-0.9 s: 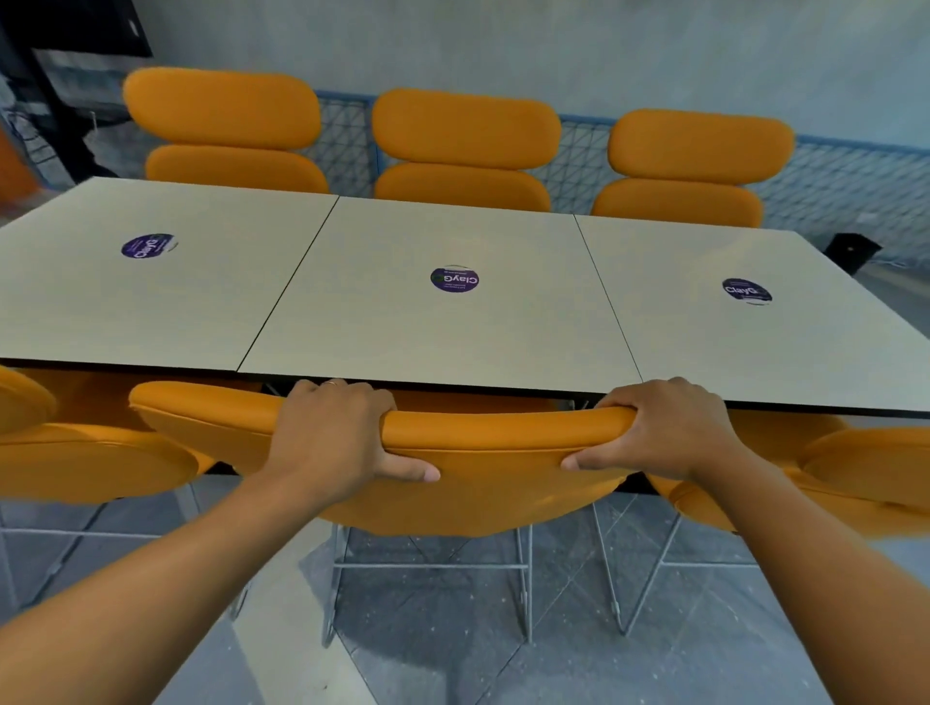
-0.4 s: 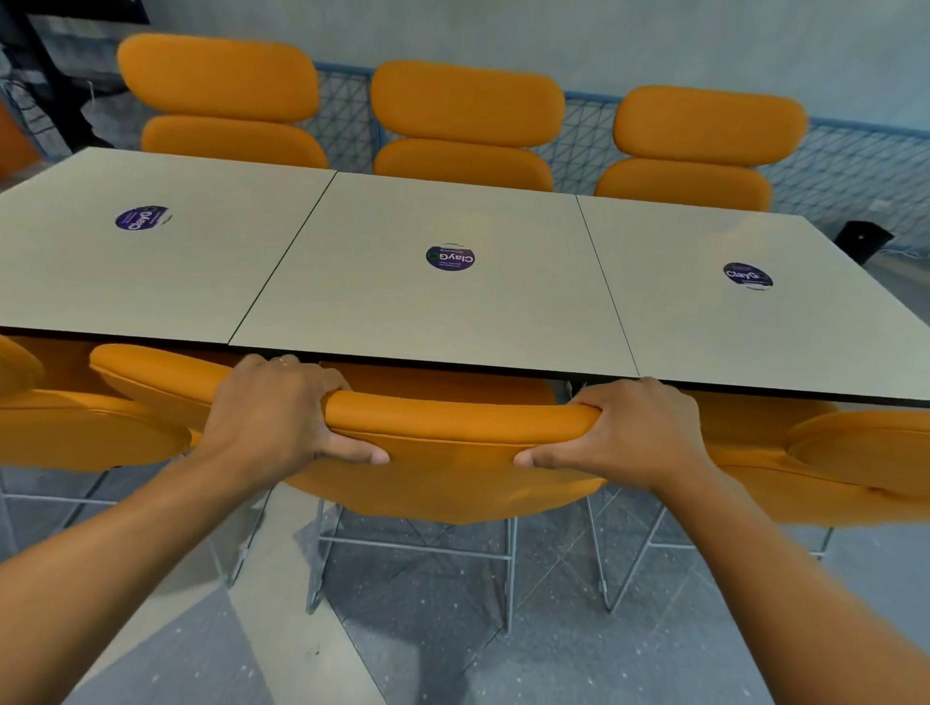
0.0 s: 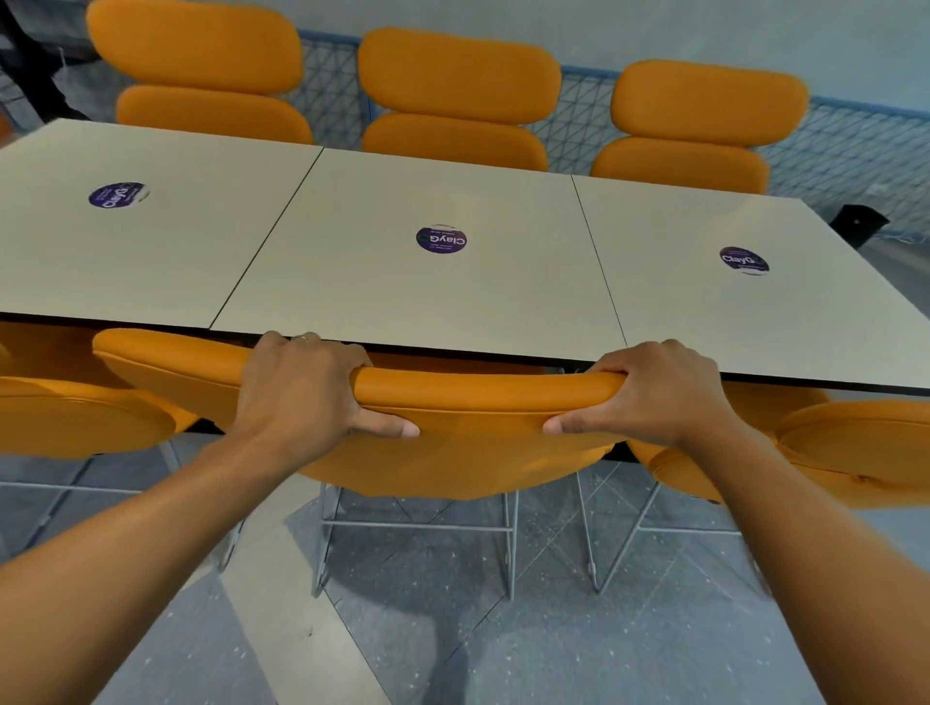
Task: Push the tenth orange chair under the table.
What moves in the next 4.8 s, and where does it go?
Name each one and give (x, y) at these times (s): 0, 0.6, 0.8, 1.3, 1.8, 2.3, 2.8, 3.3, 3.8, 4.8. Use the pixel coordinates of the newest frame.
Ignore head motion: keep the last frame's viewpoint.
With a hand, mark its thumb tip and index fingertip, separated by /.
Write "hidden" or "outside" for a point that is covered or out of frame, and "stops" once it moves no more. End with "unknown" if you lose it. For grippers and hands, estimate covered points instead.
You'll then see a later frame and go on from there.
orange padded chair: (429, 433) (421, 455) (421, 454) (404, 466) (408, 474) (411, 440) (396, 419) (400, 425) (410, 433) (400, 440)
left hand: (424, 430)/(369, 379) (415, 446)/(354, 390) (427, 447)/(361, 395) (398, 456)/(343, 398) (392, 467)/(346, 392) (408, 439)/(343, 387) (373, 415)/(313, 367) (376, 424)/(319, 377) (368, 432)/(312, 381) (367, 385)/(357, 340)
right hand: (548, 419)/(573, 383) (544, 440)/(574, 402) (555, 436)/(581, 397) (533, 448)/(574, 412) (528, 470)/(571, 394) (548, 431)/(586, 372) (514, 422)/(556, 367) (520, 426)/(562, 369) (515, 435)/(560, 382) (491, 357)/(515, 342)

